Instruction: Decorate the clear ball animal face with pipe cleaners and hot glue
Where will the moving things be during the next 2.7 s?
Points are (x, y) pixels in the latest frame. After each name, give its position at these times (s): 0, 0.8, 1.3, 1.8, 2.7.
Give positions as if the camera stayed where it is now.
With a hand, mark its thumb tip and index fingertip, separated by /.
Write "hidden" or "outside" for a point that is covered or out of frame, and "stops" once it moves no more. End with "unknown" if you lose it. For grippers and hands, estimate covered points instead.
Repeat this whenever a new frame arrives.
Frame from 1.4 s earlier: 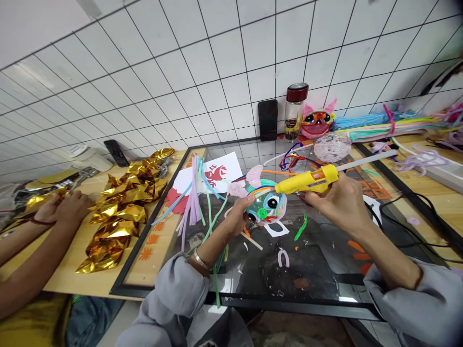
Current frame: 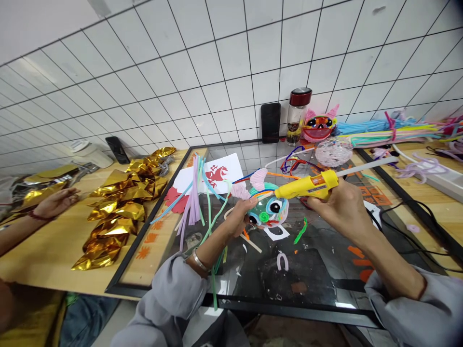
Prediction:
right hand: (310, 195)/(317, 191) (317, 195)/(327, 189) (317, 195)/(330, 189) (317, 195)/(332, 196) (314, 193)/(330, 206)

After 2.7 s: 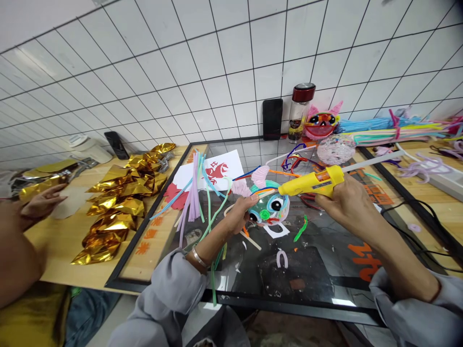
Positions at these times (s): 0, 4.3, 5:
yellow hot glue gun: (320, 180) (347, 198) (347, 198)
right hand: (316, 191)/(331, 204) (282, 197)/(280, 201) (281, 202)/(286, 201)

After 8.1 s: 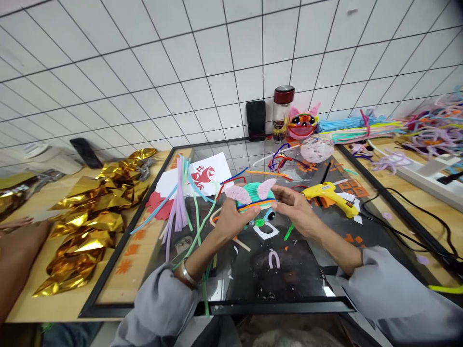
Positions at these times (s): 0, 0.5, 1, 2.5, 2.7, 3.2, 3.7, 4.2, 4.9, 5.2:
teal animal face ball with pink ears: (256, 202) (256, 202) (256, 201) (256, 200) (257, 201) (260, 203) (261, 201) (263, 202) (266, 204) (268, 204)
left hand: (258, 206)/(249, 190) (257, 203)/(248, 196) (258, 200)/(247, 195) (257, 200)/(247, 196) (257, 200)/(247, 196) (262, 202)/(251, 190) (262, 200)/(255, 189) (259, 200)/(257, 192) (260, 199)/(256, 187) (255, 200)/(257, 183)
right hand: (269, 204)/(269, 189) (268, 202)/(278, 193) (270, 199)/(273, 199) (269, 199)/(275, 198) (270, 198)/(276, 195) (262, 203)/(269, 182) (264, 204)/(271, 186) (269, 201)/(272, 186) (265, 202)/(269, 175) (268, 199)/(270, 176)

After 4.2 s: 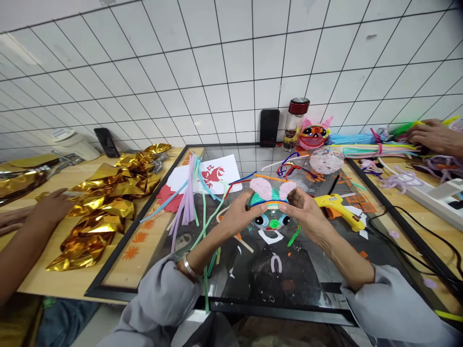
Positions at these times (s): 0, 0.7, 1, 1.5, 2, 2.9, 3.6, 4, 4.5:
right hand: (277, 206)/(280, 192) (274, 206)/(278, 181) (276, 204)/(279, 183) (281, 201)/(279, 187) (279, 202)/(282, 179) (279, 203)/(281, 180) (288, 201)/(282, 184) (286, 206)/(281, 183) (283, 207)/(279, 187)

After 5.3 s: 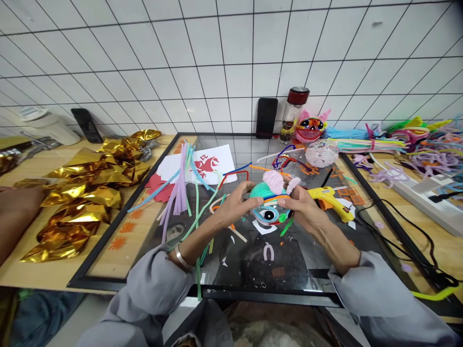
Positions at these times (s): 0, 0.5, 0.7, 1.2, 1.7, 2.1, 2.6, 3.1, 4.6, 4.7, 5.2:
teal animal face ball with pink ears: (271, 200) (266, 208) (265, 208) (261, 201) (256, 197) (256, 196) (259, 200) (262, 201) (264, 206) (264, 206) (258, 208)
left hand: (263, 199)/(259, 188) (271, 212)/(272, 189) (269, 217)/(271, 190) (265, 205)/(263, 194) (261, 196)/(257, 190) (263, 196)/(258, 185) (260, 219)/(259, 187) (264, 225)/(259, 187) (265, 229)/(269, 189) (266, 225)/(268, 188) (268, 217)/(262, 186)
right hand: (276, 199)/(274, 172) (270, 213)/(271, 173) (268, 214)/(269, 173) (276, 201)/(277, 173) (276, 202)/(265, 187) (272, 207)/(264, 189) (262, 223)/(264, 185) (265, 222)/(263, 186) (267, 230)/(273, 174) (268, 228)/(273, 174) (277, 205)/(268, 203)

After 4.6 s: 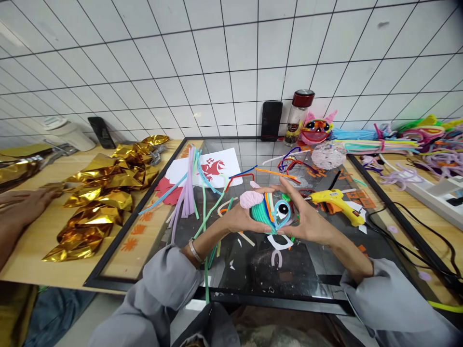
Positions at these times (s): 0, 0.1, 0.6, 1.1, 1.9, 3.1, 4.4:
yellow hot glue gun: (336, 199) (336, 199) (336, 199) (336, 199) (335, 198) (333, 181) (322, 185)
teal animal face ball with pink ears: (271, 209) (271, 209) (265, 211) (265, 210) (259, 200) (272, 220) (275, 224)
left hand: (272, 232)/(275, 192) (274, 228)/(275, 191) (275, 220)/(269, 189) (274, 219)/(268, 189) (265, 204)/(259, 186) (274, 226)/(275, 199) (276, 233)/(279, 202)
right hand: (274, 234)/(279, 177) (276, 231)/(280, 177) (284, 209)/(275, 206) (282, 210)/(271, 198) (325, 203)/(341, 204) (321, 192)/(338, 187) (316, 197)/(328, 192)

